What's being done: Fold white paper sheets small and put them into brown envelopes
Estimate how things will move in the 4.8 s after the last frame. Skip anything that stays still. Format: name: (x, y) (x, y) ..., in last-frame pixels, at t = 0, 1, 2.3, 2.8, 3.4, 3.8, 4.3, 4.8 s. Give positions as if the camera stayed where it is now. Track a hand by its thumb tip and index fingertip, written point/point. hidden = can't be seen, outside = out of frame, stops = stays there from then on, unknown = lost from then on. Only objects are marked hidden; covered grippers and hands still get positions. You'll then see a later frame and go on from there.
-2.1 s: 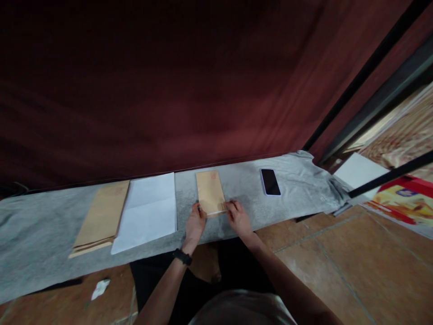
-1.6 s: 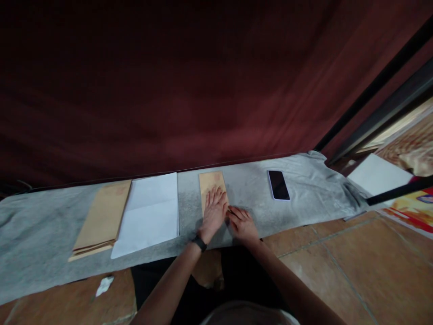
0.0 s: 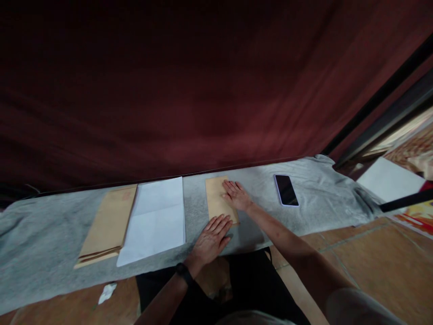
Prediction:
left hand: (229, 239)/(233, 224) (228, 219)/(231, 214) (220, 229)/(224, 224) stops
right hand: (224, 196)/(223, 185) (238, 236)/(230, 228) (237, 224)/(234, 223) (235, 219)/(231, 219) (224, 193)/(221, 183) (226, 211)/(221, 200) (219, 199)/(211, 193) (227, 225)/(218, 218)

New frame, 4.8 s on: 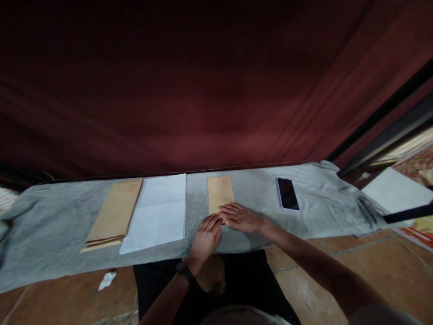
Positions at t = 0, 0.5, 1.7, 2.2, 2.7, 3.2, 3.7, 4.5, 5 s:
brown envelope: (221, 199) (222, 198) (222, 197) (222, 198) (222, 198) (223, 198) (225, 194) (231, 200) (231, 199)
left hand: (218, 229)/(225, 221) (221, 226)/(225, 221) (223, 225)/(230, 219) (223, 223)/(229, 218) (224, 235)/(227, 222) (217, 225)/(217, 215) (222, 214)/(216, 201) (223, 221)/(219, 207) (235, 205)/(236, 196)
right hand: (226, 223)/(218, 216) (238, 231)/(229, 223) (236, 223)/(231, 221) (230, 235)/(226, 224) (230, 236)/(226, 223) (230, 231)/(225, 222) (226, 225)/(225, 216) (244, 225)/(239, 224) (238, 236)/(234, 224)

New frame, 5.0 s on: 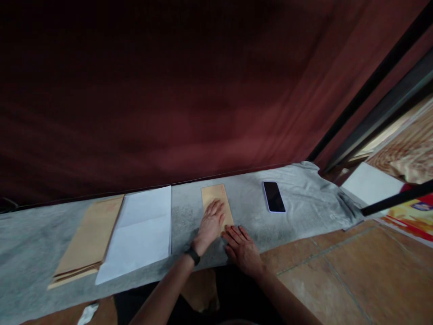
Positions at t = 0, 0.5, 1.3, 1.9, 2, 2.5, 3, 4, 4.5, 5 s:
brown envelope: (217, 209) (216, 209) (216, 209) (216, 208) (216, 209) (216, 207) (217, 209) (218, 209) (219, 203) (230, 204)
left hand: (222, 215)/(223, 205) (227, 214)/(230, 203) (223, 258)/(226, 236) (223, 259)/(226, 236) (223, 259)/(226, 236) (228, 226)/(230, 213) (219, 254)/(221, 235) (213, 244)/(215, 233) (210, 235)/(206, 228) (230, 228)/(229, 227)
right hand: (227, 248)/(221, 235) (226, 246)/(221, 234) (224, 221)/(220, 212) (219, 224)/(217, 211) (223, 236)/(219, 222) (230, 250)/(224, 235) (229, 251)/(224, 235) (233, 223)/(235, 221) (230, 226)/(232, 223) (244, 227)/(247, 228)

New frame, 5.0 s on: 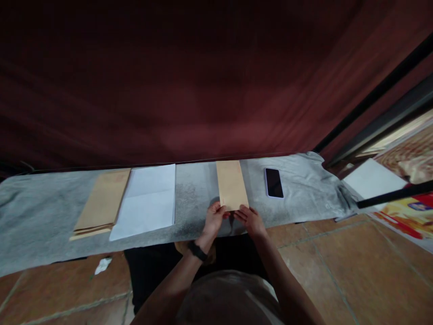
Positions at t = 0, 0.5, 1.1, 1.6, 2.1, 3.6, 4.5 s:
brown envelope: (231, 185) (251, 183) stops
white paper sheet: (147, 199) (147, 199) (147, 199) (147, 199) (144, 199) (207, 202) (208, 201)
left hand: (230, 206)/(228, 206) (240, 204)/(238, 198) (231, 215)/(230, 213) (220, 221)/(223, 217) (178, 221)/(169, 209) (227, 234)/(229, 227) (205, 199)/(203, 187)
right hand: (242, 207)/(245, 208) (257, 198)/(261, 202) (264, 204)/(263, 208) (251, 213)/(250, 200) (249, 214)/(250, 200) (231, 204)/(228, 196) (217, 197)/(217, 186)

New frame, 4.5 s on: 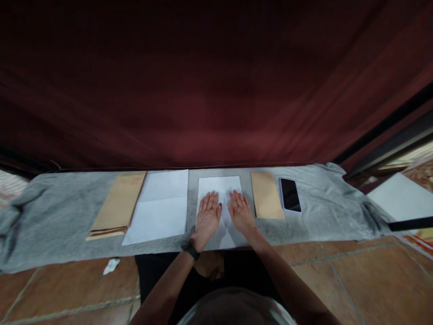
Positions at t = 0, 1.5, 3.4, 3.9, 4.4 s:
white paper sheet: (221, 209) (221, 209) (225, 179) (225, 195) (219, 201)
left hand: (218, 207)/(216, 195) (217, 247)/(221, 230) (196, 203)/(194, 206) (206, 215)/(204, 213) unknown
right hand: (230, 206)/(230, 194) (235, 243)/(231, 227) (268, 161)/(263, 161) (249, 164)/(248, 155) (232, 224)/(227, 213)

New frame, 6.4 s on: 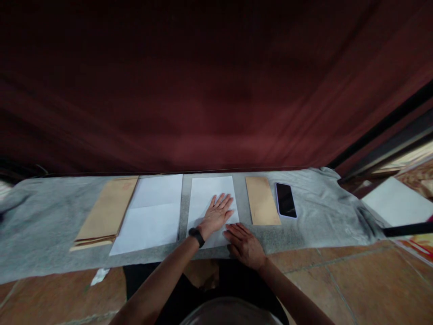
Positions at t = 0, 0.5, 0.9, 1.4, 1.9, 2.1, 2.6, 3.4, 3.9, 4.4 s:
white paper sheet: (213, 209) (213, 209) (216, 220) (215, 221) (214, 213) (214, 210) (213, 203) stops
left hand: (231, 212)/(233, 200) (205, 250)/(211, 234) (185, 258)/(202, 247) (182, 256)/(198, 249) (193, 231)/(194, 230) (193, 219)/(194, 222) (194, 202)/(194, 207) (195, 203)/(192, 203) (195, 203)/(192, 204) (223, 206)/(220, 195)
right hand: (231, 246)/(223, 235) (232, 245)/(223, 237) (245, 254)/(231, 242) (249, 247)/(233, 242) (241, 228)/(237, 228) (238, 217)/(237, 221) (235, 202)/(237, 204) (226, 203)/(227, 194) (215, 210)/(216, 197) (218, 211)/(216, 198)

